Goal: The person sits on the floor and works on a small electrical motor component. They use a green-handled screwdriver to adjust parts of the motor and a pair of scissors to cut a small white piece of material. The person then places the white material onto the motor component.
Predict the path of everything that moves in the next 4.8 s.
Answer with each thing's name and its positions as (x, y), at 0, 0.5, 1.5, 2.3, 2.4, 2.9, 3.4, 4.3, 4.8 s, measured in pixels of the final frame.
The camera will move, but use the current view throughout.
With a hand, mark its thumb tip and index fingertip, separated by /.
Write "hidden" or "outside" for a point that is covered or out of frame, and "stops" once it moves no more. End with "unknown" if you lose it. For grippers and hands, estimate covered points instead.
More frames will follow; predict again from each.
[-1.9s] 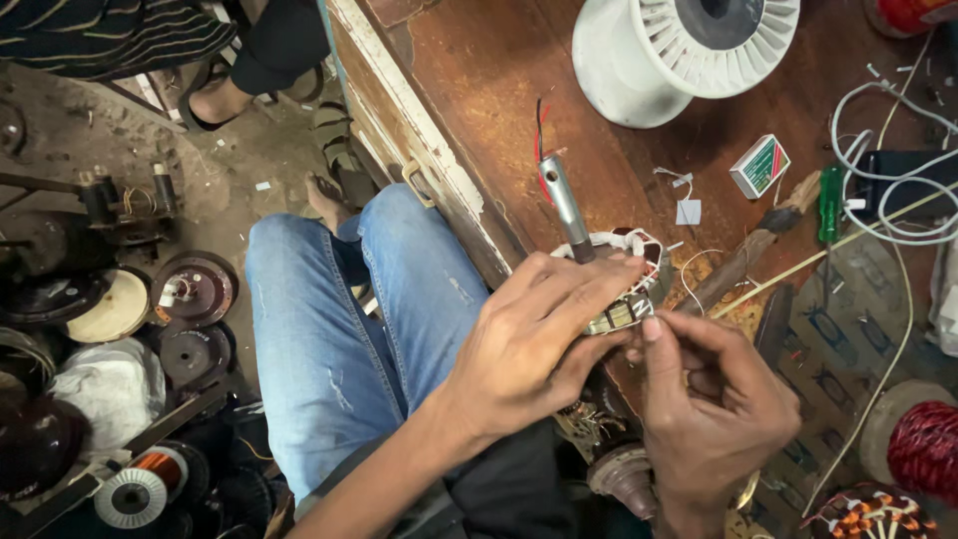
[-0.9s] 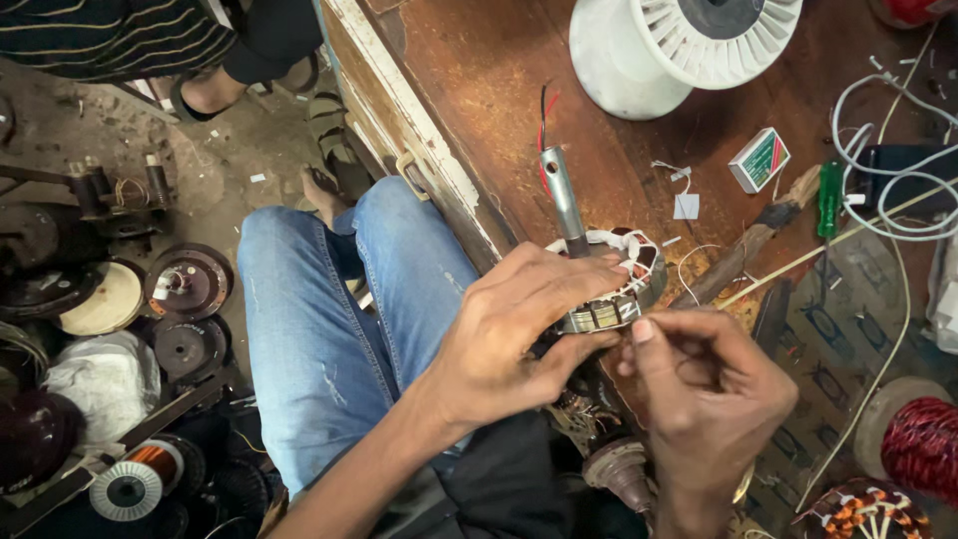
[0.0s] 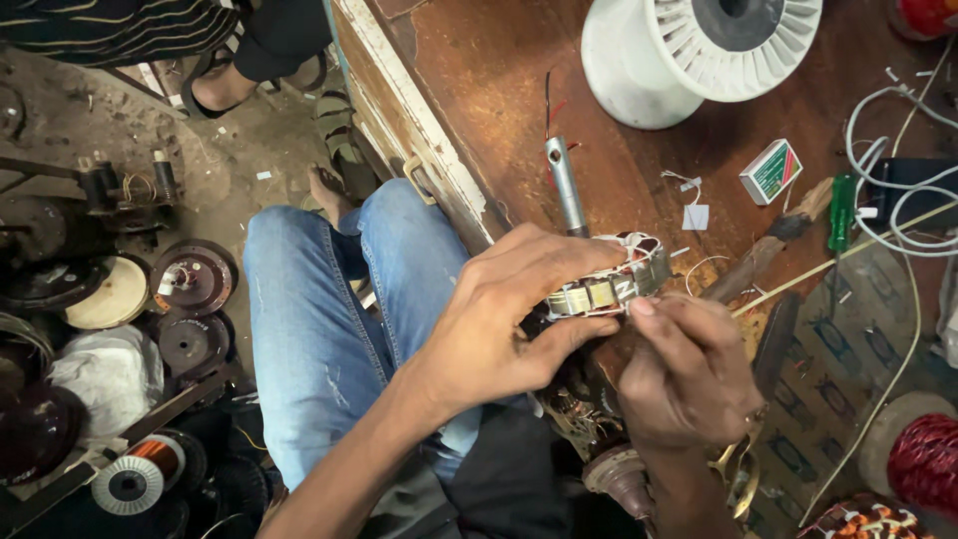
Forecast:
motor stator with metal shaft: (606, 280) (607, 280) (602, 266) (630, 278) (631, 282) (638, 281) (638, 280) (633, 282) (638, 273)
small white insulation paper strip: (630, 305) (631, 308) (672, 319) (671, 326) (657, 318) (647, 311) (642, 301) (647, 301) (649, 296)
left hand: (608, 332)/(610, 261) (609, 333)/(614, 262) (624, 311)/(607, 232) (634, 327)/(662, 245) (635, 327)/(658, 247) (633, 324)/(658, 247) (634, 320)/(655, 245) (630, 317)/(655, 251) (622, 311)/(657, 247)
right hand: (653, 311)/(645, 303) (656, 310)/(647, 304) (681, 316)/(697, 321) (688, 326)/(703, 330) (674, 322)/(688, 328) (645, 330)/(664, 321) (659, 318)/(652, 301) (680, 357)/(658, 310) (675, 341)/(654, 299)

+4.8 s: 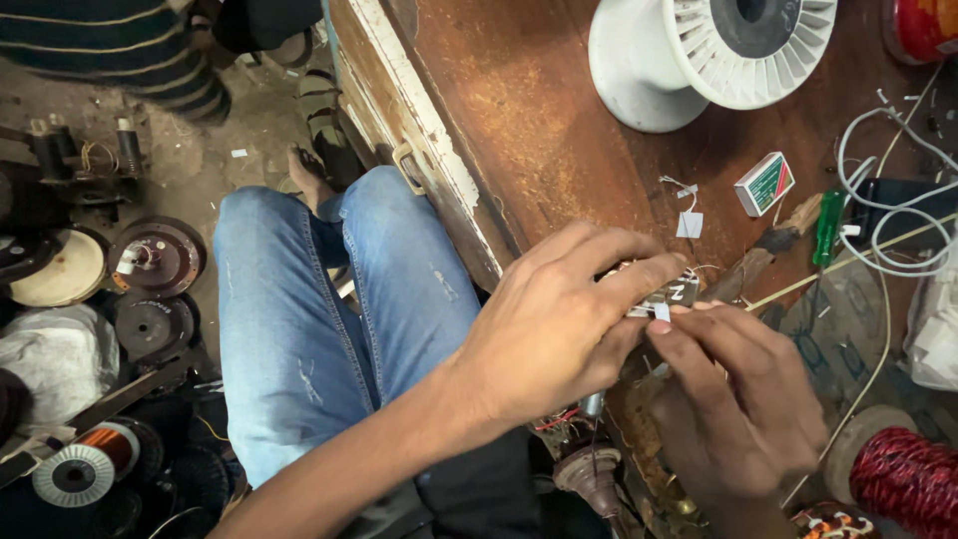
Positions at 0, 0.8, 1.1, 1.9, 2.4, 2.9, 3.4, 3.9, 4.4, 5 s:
motor stator with metal shaft: (651, 287) (657, 288) (655, 291) (655, 294) (652, 293) (652, 292) (657, 283) (618, 195) (628, 200) (642, 207)
white insulation paper square: (689, 225) (689, 225) (689, 225) (689, 225) (689, 225) (689, 225) (689, 225) (689, 225) (705, 214) (712, 232)
left hand: (632, 325)/(673, 262) (635, 325)/(668, 257) (636, 330)/(673, 268) (640, 330)/(671, 271) (637, 328)/(666, 272) (641, 329)/(670, 273) (646, 320)/(674, 265) (664, 181)/(647, 135) (637, 176)/(624, 113) (543, 367)/(546, 345)
right hand: (682, 357)/(668, 315) (668, 338)/(674, 313) (664, 340)/(663, 325) (679, 341)/(684, 329) (673, 348)/(688, 333) (665, 328)/(686, 319) (673, 321)/(691, 312) (787, 274)/(804, 255) (692, 221)/(723, 208) (772, 245)/(794, 228)

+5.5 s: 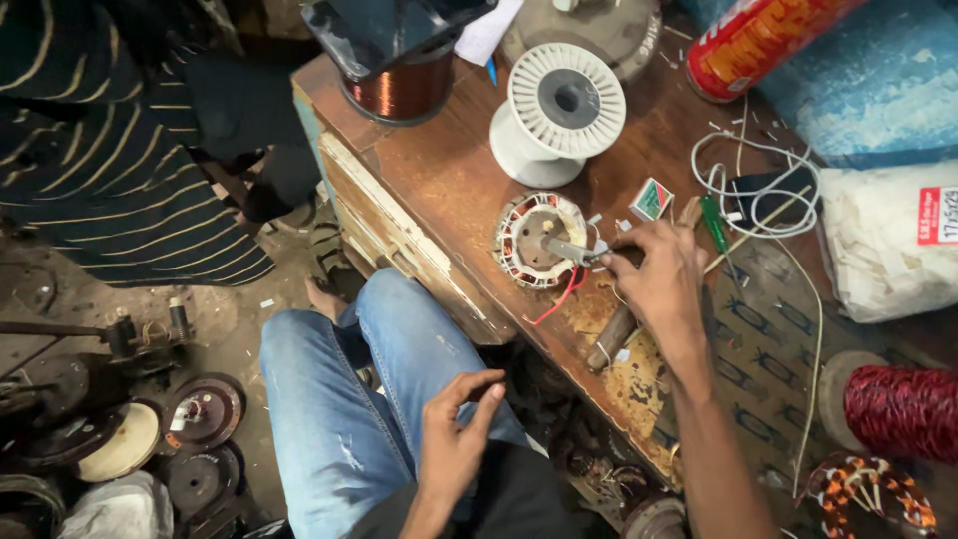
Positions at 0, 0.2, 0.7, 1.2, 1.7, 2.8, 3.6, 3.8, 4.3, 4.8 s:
white insulation paper square: (602, 249) (603, 243) (592, 278) (580, 316) (567, 357) (549, 378) (553, 380) (551, 383) stops
left hand: (501, 389)/(501, 376) (506, 392)/(506, 378) (529, 406)/(529, 393) (623, 334)/(620, 313) (563, 367)/(560, 338) (539, 388)/(540, 362) (543, 399)/(544, 372) (543, 397)/(542, 374) (536, 399)/(542, 375) (540, 403)/(528, 365)
right hand: (608, 260)/(620, 245) (602, 256)/(622, 236) (633, 269)/(639, 261) (653, 303)/(659, 295) (636, 238)/(643, 229) (556, 395)/(554, 391) (556, 401)/(556, 384) (562, 403)/(560, 384) (565, 392)/(558, 369) (563, 395)/(563, 373)

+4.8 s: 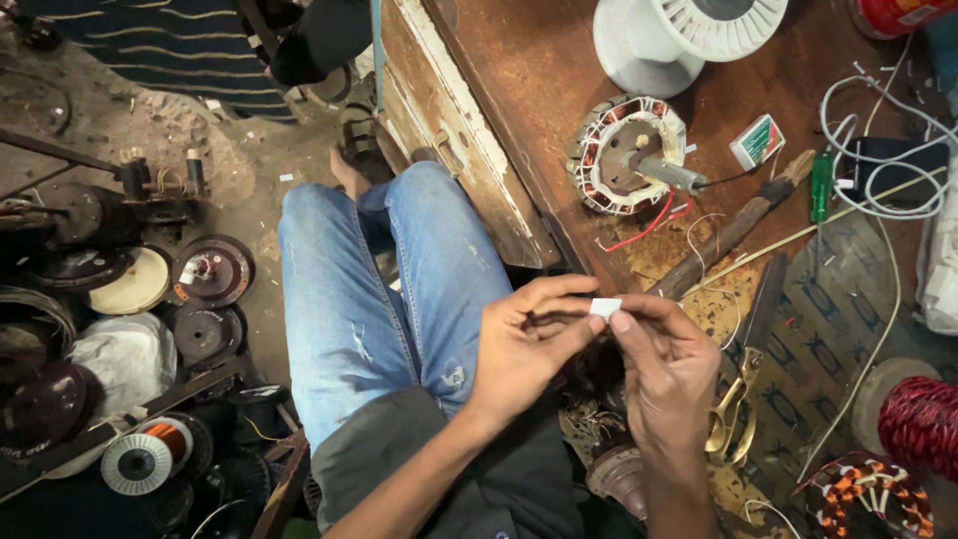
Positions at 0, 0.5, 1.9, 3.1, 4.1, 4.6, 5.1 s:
brass-handled scissors: (750, 359) (750, 359) (750, 359) (750, 359) (638, 385) (565, 360) (558, 357)
white insulation paper square: (605, 308) (601, 313) (595, 319) (588, 319) (559, 280) (566, 289) (562, 289)
left hand: (595, 323)/(591, 281) (584, 320)/(579, 266) (574, 331)/(550, 296) (561, 327)/(539, 309) (537, 286)/(496, 292) (543, 291)/(497, 304) (545, 294)/(499, 307)
right hand: (621, 321)/(626, 299) (609, 327)/(612, 301) (602, 332)/(599, 319) (642, 343)/(641, 333) (613, 433)/(606, 443) (538, 413)/(530, 407) (534, 412)/(528, 411)

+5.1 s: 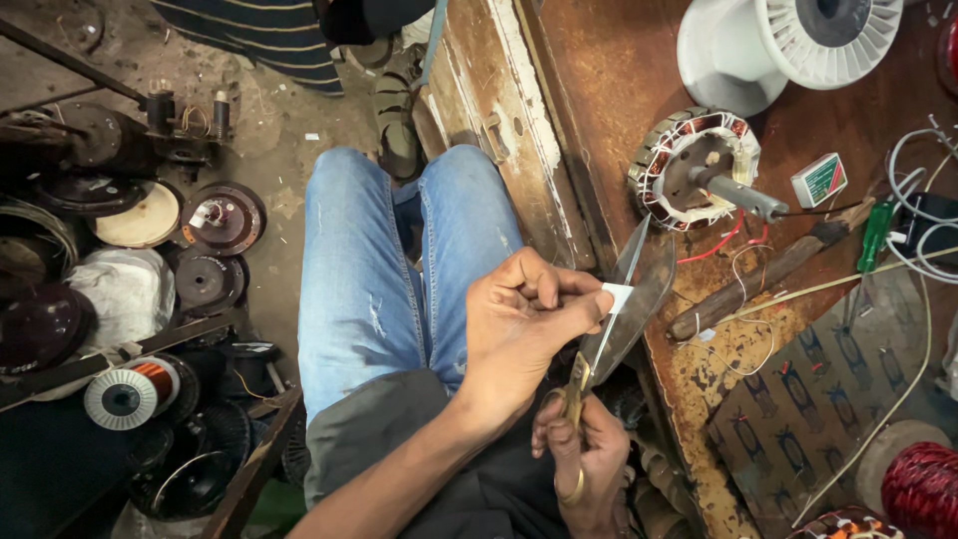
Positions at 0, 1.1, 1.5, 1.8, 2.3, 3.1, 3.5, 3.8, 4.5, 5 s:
brass-handled scissors: (585, 367) (586, 367) (591, 362) (576, 372) (571, 370) (615, 386) (774, 437) (802, 403) (798, 411) (712, 409)
white insulation paper square: (615, 298) (612, 304) (591, 295) (583, 297) (583, 298) (590, 300) (651, 375) (685, 379) (770, 359) (735, 438)
left hand: (595, 300)/(547, 306) (591, 307)/(540, 306) (575, 305)/(549, 290) (569, 300)/(546, 279) (576, 301)/(554, 278) (574, 299)/(562, 267) (634, 375)/(648, 348) (669, 372)/(719, 338) (770, 362)/(783, 346) (729, 433)/(728, 416)
right hand: (555, 419)/(544, 417) (550, 409)/(544, 423) (567, 409)/(560, 419) (563, 431)/(552, 422) (554, 423)/(547, 421) (597, 436)/(596, 447) (739, 471)/(768, 471) (701, 412)/(717, 381) (756, 454)/(797, 433) (763, 435)/(783, 434)

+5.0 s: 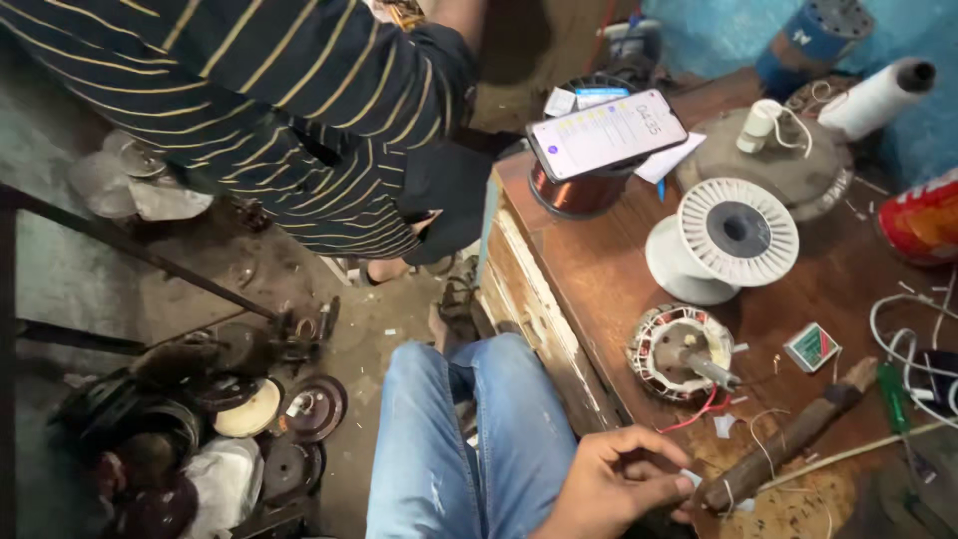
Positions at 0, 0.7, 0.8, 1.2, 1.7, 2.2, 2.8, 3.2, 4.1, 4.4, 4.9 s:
brass-handled scissors: (682, 450) (577, 463) (573, 465) (569, 465) (565, 460) (564, 458) (561, 455) (558, 455) (554, 461) (653, 457) (783, 460)
white insulation paper square: (690, 481) (560, 387) (556, 387) (545, 388) (538, 386) (535, 384) (527, 380) (510, 370) (511, 375) (511, 379) (539, 387)
left hand: (683, 476)/(680, 459) (547, 394)/(554, 372) (543, 395)/(551, 374) (537, 396)/(544, 375) (532, 394)/(538, 375) (530, 390)/(535, 373) (523, 387)/(528, 368) (509, 381)/(518, 359) (505, 389)/(507, 350) (510, 388)/(516, 360) (529, 393)/(536, 372)
right hand: (755, 468)/(776, 462) (561, 529)/(560, 519) (553, 529)/(555, 518) (550, 523)/(556, 522) (544, 515)/(551, 518) (540, 507)/(549, 514) (539, 500)/(549, 515) (542, 510)/(547, 509) (536, 508)/(548, 519) (630, 500)/(629, 520) (752, 503)/(779, 512)

